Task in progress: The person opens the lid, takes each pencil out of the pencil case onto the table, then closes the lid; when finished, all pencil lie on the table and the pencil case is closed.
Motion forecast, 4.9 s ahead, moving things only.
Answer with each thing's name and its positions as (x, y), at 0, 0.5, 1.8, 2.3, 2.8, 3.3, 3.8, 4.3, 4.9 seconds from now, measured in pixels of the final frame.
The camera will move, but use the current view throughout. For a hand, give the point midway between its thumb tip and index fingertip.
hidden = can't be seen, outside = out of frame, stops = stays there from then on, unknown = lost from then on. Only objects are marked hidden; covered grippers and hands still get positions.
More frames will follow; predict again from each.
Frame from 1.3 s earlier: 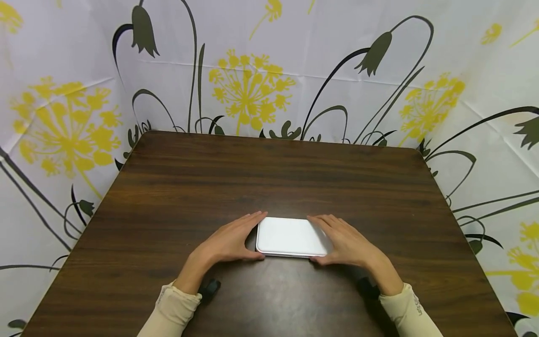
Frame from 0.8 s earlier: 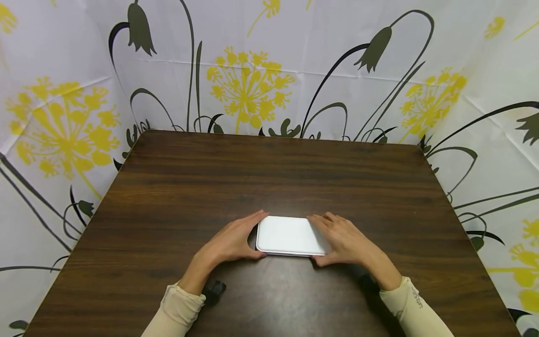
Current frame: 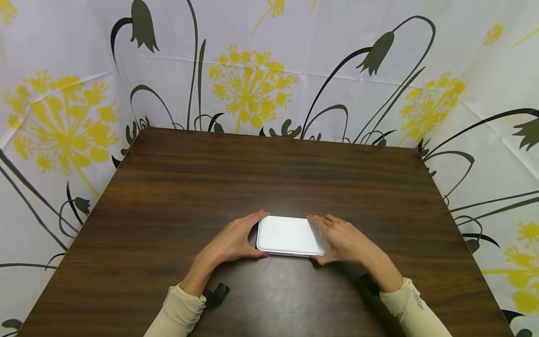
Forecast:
white pencil case lid: (295, 234) (296, 229) (294, 198) (299, 199) stops
right hand: (300, 235) (303, 243) (299, 185) (297, 218) (297, 226) (296, 227) (296, 227) (296, 228) (300, 225)

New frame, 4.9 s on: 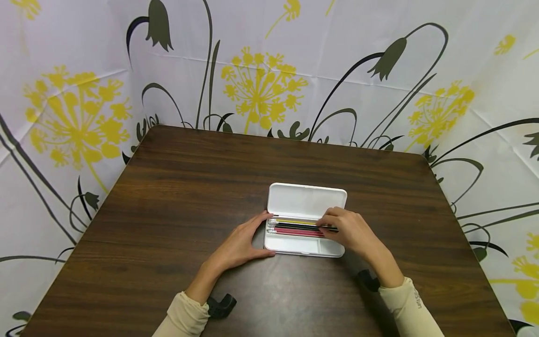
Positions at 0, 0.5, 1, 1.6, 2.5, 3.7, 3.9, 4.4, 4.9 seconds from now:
black striped pencil: (307, 226) (353, 220) (402, 219) (387, 224) (413, 219) stops
right hand: (308, 227) (352, 225) (395, 228) (379, 231) (352, 211) (306, 225) stops

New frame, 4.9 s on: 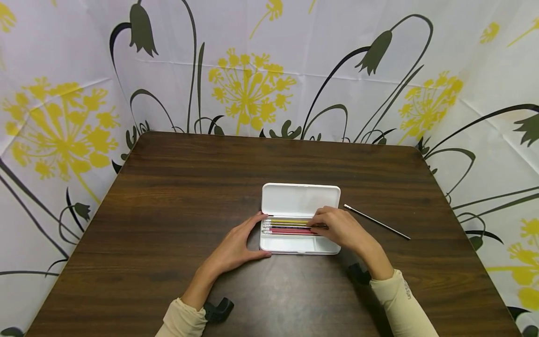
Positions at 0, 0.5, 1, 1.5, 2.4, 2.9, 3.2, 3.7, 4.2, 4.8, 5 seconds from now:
black striped pencil: (299, 226) (322, 219) (383, 215) (388, 215) (377, 225) stops
right hand: (299, 228) (321, 222) (381, 223) (386, 224) (372, 231) (371, 231) (371, 231) (361, 223) (306, 225) (299, 226) (299, 228)

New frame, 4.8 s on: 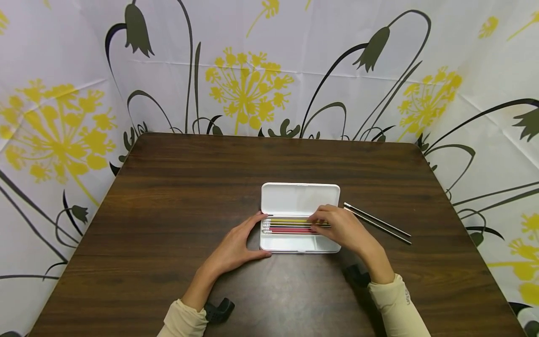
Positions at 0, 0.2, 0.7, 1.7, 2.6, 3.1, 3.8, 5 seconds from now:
red pencil: (298, 229) (298, 229) (298, 229) (300, 224) (377, 219) (377, 223) (376, 228) (377, 232)
right hand: (299, 225) (298, 228) (297, 229) (301, 227) (378, 229) (377, 230) (373, 235) (307, 220)

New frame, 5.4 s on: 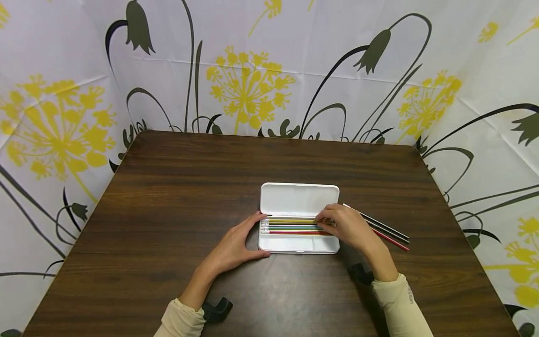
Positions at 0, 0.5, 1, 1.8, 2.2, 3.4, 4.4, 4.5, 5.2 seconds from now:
black striped pencil: (297, 223) (297, 223) (298, 225) (300, 221) (357, 221) (379, 214) stops
right hand: (306, 224) (304, 225) (302, 226) (307, 224) (362, 227) (382, 222) (356, 218) (343, 219) (309, 224)

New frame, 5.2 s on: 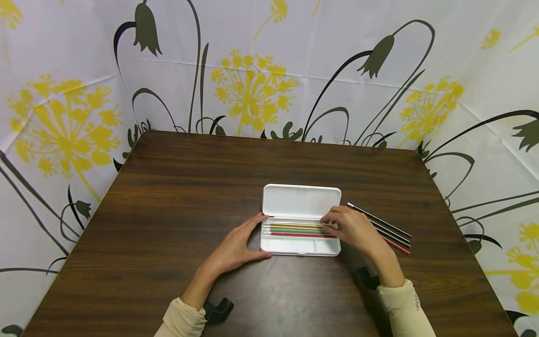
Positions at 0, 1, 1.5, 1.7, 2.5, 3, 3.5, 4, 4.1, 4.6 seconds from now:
yellow pencil: (299, 226) (300, 226) (301, 224) (304, 223) (385, 217) (387, 215) (383, 212) stops
right hand: (311, 226) (308, 229) (310, 227) (315, 226) (394, 229) (396, 226) (388, 221) (388, 225) (388, 225) (383, 219)

